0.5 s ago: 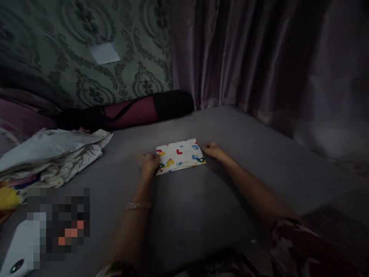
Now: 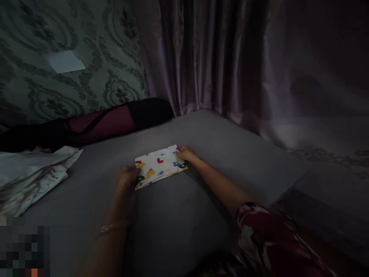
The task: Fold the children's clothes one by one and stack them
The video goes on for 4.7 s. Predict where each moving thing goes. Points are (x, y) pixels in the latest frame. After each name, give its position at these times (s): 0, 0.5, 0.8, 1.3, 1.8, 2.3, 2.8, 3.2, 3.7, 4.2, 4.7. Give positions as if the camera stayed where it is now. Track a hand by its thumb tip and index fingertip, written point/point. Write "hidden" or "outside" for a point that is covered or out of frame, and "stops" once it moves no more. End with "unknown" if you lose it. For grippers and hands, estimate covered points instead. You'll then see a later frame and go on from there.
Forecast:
folded white garment with colourful print: (160, 165) (159, 165) (171, 160) (223, 143) (228, 138) (227, 138) (227, 138) (225, 139) (225, 139) (222, 135) (222, 135)
right hand: (177, 156)/(178, 155) (177, 157)/(176, 157) (189, 151)/(189, 149) (243, 136)/(236, 133) (244, 126)/(239, 125) (243, 126)/(239, 126) (242, 126)/(239, 126) (242, 130)/(238, 129) (241, 131)/(239, 130) (215, 141)/(217, 137) (217, 141)/(217, 137)

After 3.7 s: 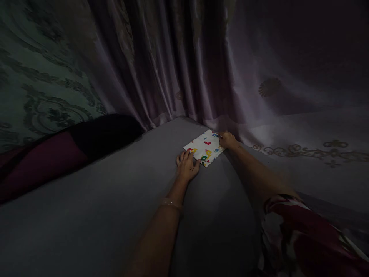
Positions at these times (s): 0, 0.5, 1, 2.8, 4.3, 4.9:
left hand: (199, 160)/(195, 153) (184, 156)/(184, 151) (176, 184)/(175, 174) (110, 246)/(120, 237) unknown
right hand: (219, 137)/(217, 135) (195, 155)/(195, 149) (196, 155)/(196, 149) (114, 189)/(125, 190) (117, 193)/(121, 199) (110, 195)/(120, 198)

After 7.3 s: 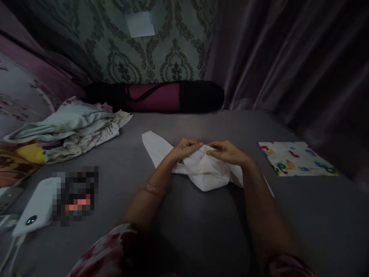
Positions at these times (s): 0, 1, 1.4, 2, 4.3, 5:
white long-sleeved child's shirt: (205, 169) (207, 163) (206, 162) (202, 149) (195, 117) (199, 116)
left hand: (205, 142)/(197, 152) (186, 148)/(187, 146) (186, 142)/(186, 143) (173, 114)/(172, 115) (166, 58)/(161, 62) (169, 41)/(167, 50)
right hand: (208, 154)/(202, 149) (223, 144)/(220, 143) (224, 146)/(220, 143) (228, 130)/(229, 132) (237, 75)/(241, 75) (265, 49)/(253, 57)

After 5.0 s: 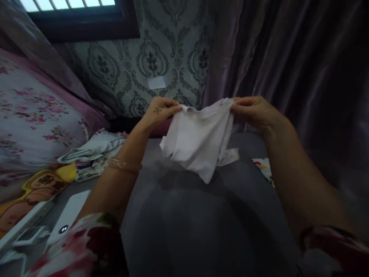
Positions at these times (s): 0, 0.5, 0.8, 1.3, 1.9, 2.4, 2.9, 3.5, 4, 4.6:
white long-sleeved child's shirt: (199, 138) (200, 133) (198, 134) (202, 135) (205, 177) (199, 201) (198, 196) (196, 188) (195, 187) (197, 184)
left hand: (182, 104)/(180, 105) (177, 102)/(174, 104) (175, 102)/(174, 105) (169, 102)/(170, 106) (166, 123)/(166, 122) (176, 157)/(176, 159) (176, 154)/(177, 155) (180, 149)/(179, 150) (182, 148)/(178, 149) (208, 156)/(211, 154)
right hand: (227, 107)/(225, 109) (228, 102)/(227, 105) (226, 104)/(226, 107) (235, 100)/(233, 103) (233, 124)/(231, 130) (208, 159)/(208, 160) (205, 155)/(206, 156) (202, 150)/(205, 151) (203, 147)/(206, 151) (225, 162)/(227, 168)

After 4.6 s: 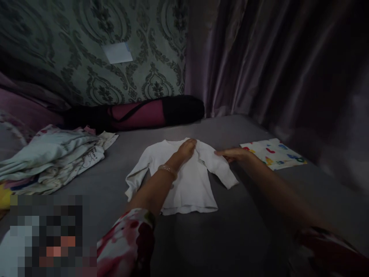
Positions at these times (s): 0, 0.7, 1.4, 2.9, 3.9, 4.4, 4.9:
left hand: (194, 146)/(198, 143) (201, 148)/(198, 142) (204, 157)/(199, 142) (186, 158)/(183, 147) (141, 169)/(136, 171) (137, 188)/(139, 180) unknown
right hand: (213, 152)/(217, 158) (237, 142)/(239, 145) (200, 147)/(199, 142) (222, 153)/(223, 147) (179, 148)/(185, 141) (161, 151)/(161, 145) (152, 153)/(152, 148)

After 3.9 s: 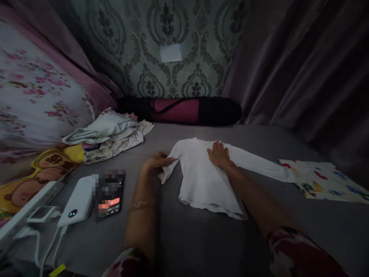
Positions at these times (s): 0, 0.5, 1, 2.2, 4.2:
left hand: (175, 159)/(169, 160) (171, 174)/(171, 168) unknown
right hand: (209, 148)/(215, 143) (192, 147)/(191, 142) (183, 147)/(182, 143) (181, 147)/(184, 141) (192, 140)/(190, 139)

